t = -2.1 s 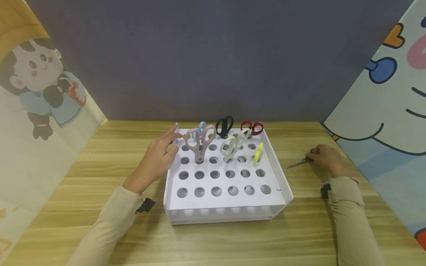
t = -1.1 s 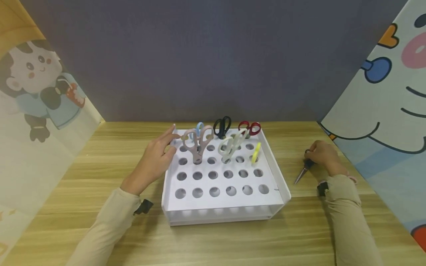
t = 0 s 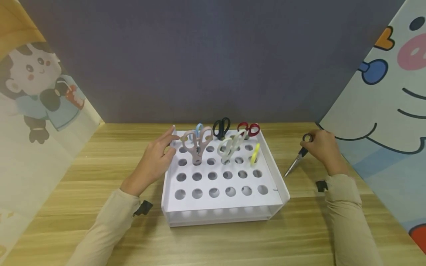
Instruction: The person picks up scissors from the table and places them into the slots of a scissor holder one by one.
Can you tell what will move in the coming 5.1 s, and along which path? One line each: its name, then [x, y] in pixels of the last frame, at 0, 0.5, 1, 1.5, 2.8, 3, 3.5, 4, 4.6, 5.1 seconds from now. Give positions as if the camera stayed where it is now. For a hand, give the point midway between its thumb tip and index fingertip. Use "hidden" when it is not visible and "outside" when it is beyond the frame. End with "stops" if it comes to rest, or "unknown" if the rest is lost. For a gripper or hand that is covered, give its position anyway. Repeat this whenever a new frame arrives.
dark blue-handled scissors: [302, 153] [301, 148] [301, 142] [301, 139] [305, 135] [297, 144] [271, 171] [264, 180] [263, 186] [268, 185]
right hand: [308, 140] [308, 133] [310, 127] [312, 122] [323, 114] [312, 126] [278, 161] [266, 177] [267, 186] [308, 177]

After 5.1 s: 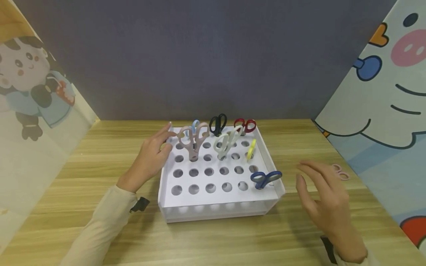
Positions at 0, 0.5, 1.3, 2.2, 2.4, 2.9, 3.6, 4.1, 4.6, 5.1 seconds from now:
small pink scissors: [337, 172] [337, 172] [324, 176] [334, 184] [336, 187] [339, 190] [339, 190] [336, 186] [333, 182] [330, 179]
right hand: [303, 172] [322, 161] [331, 175] [334, 178] [334, 178] [333, 179] [332, 174] [332, 171] [330, 168] [330, 164]

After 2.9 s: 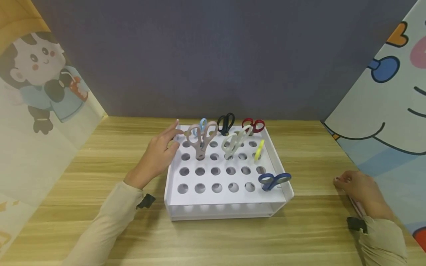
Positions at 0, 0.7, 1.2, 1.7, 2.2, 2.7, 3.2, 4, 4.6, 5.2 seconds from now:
small pink scissors: [350, 196] [350, 195] [348, 191] [345, 187] [342, 183] [338, 175] [335, 169] [334, 156] [331, 146] hidden
right hand: [342, 183] [342, 178] [342, 175] [340, 172] [340, 167] [336, 156] [335, 157] [335, 144] [328, 139] [323, 133]

